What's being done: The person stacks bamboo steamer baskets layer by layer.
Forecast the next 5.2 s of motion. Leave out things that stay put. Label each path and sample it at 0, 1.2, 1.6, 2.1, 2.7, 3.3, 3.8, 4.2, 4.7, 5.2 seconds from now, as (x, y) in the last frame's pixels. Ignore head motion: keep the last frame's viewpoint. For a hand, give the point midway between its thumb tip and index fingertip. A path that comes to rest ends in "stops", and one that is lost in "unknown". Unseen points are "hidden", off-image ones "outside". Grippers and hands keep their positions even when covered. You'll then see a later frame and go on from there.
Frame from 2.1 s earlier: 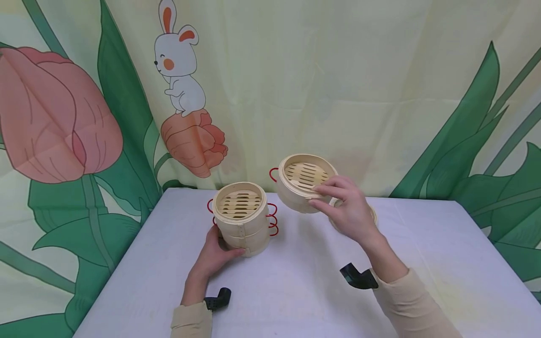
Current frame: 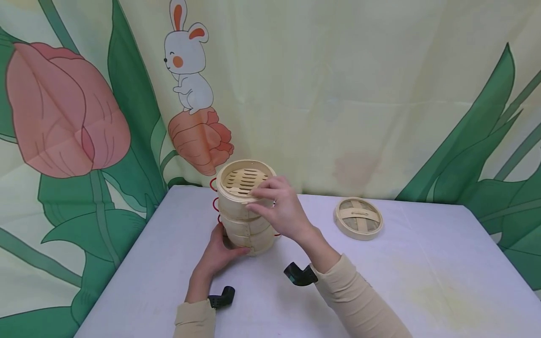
right hand: (250, 203) (249, 203) (265, 195) (301, 192) (327, 196) (342, 197) (348, 201) (354, 205) (358, 208) (359, 210)

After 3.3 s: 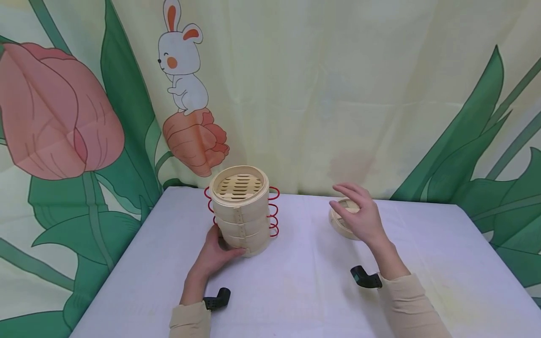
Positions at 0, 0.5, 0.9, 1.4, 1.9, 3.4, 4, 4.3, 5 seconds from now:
round bamboo steamer lid: (353, 218) (353, 218) (353, 218) (353, 218) (353, 217) (352, 219) (352, 219) (352, 218) (347, 205)
right hand: (337, 197) (343, 201) (349, 205) (353, 208) (354, 210) (356, 214) (356, 215) (357, 213) (355, 201)

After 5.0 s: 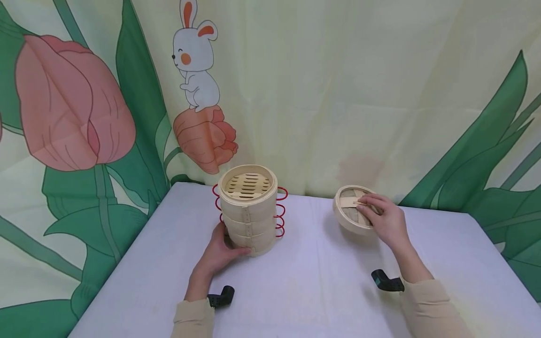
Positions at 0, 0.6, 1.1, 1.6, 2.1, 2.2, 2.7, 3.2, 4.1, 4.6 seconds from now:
round bamboo steamer lid: (358, 208) (349, 195) (332, 182) (321, 173) (305, 168) (301, 168) (283, 167) (261, 170) (241, 177) (241, 177)
right hand: (364, 205) (354, 191) (337, 176) (325, 166) (308, 160) (306, 160) (285, 158) (263, 162) (240, 170) (240, 169)

